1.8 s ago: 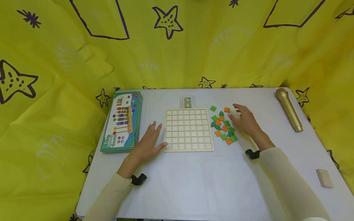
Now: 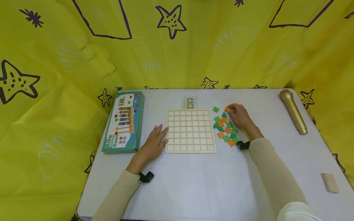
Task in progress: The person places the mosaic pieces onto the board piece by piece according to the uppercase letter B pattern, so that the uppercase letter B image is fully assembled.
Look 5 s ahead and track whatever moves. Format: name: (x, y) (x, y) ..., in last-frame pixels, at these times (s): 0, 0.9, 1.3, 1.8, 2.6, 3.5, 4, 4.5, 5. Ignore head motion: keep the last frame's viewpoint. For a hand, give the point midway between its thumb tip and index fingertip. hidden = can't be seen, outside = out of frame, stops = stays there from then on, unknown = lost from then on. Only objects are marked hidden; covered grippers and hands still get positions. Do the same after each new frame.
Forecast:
orange square tile: (228, 110) (207, 112) (198, 115) (188, 118) (183, 118) stops
right hand: (231, 109) (211, 111) (200, 114) (190, 117) (185, 118) (186, 119) (203, 111) (218, 107) (219, 109)

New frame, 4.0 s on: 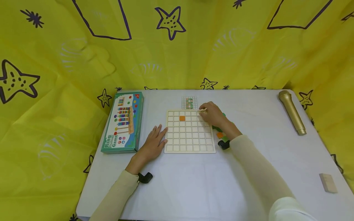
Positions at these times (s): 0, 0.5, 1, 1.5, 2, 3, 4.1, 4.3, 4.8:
green square tile: (215, 110) (215, 110) (215, 110) (215, 110) (213, 111) (192, 117) (188, 118) stops
right hand: (202, 111) (217, 108) (218, 109) (218, 109) (216, 109) (194, 117) (190, 119) (191, 119) (214, 111)

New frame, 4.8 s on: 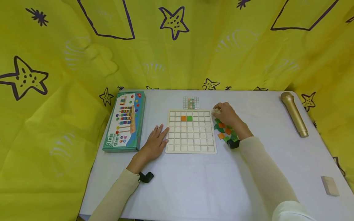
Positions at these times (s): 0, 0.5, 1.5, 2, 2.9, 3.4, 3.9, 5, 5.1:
dark green quarter-circle tile: hidden (224, 114) (220, 112) (218, 111) (209, 111) (197, 118) stops
right hand: (216, 111) (229, 114) (223, 111) (221, 112) (211, 112) (198, 118) (196, 121) (234, 125) (235, 127)

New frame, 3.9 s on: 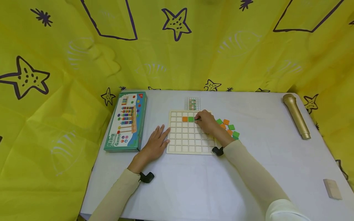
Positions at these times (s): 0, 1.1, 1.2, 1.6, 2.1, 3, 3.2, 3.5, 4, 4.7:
green square tile: (232, 127) (231, 127) (231, 127) (232, 122) (232, 120) (222, 113) (208, 116) (189, 123) (185, 125) (185, 125)
right hand: (198, 121) (235, 126) (237, 128) (236, 122) (234, 120) (224, 113) (210, 116) (191, 124) (187, 126) (195, 123)

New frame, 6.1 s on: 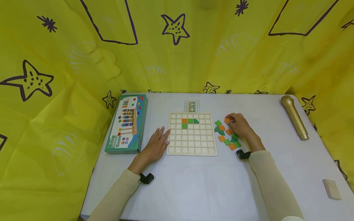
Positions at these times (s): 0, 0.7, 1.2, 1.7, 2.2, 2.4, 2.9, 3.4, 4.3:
orange square tile: (227, 120) (221, 116) (201, 124) (197, 126) stops
right hand: (230, 120) (223, 116) (203, 123) (199, 128) (201, 127) (207, 126) (228, 125) stops

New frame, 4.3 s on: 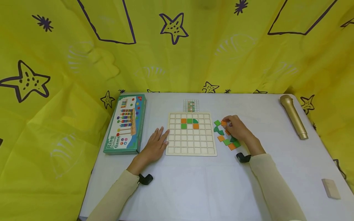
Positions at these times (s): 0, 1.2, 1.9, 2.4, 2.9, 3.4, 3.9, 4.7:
orange square tile: (223, 123) (197, 124) (184, 132) stops
right hand: (227, 124) (200, 124) (186, 132) (187, 134) (199, 125) (218, 121) stops

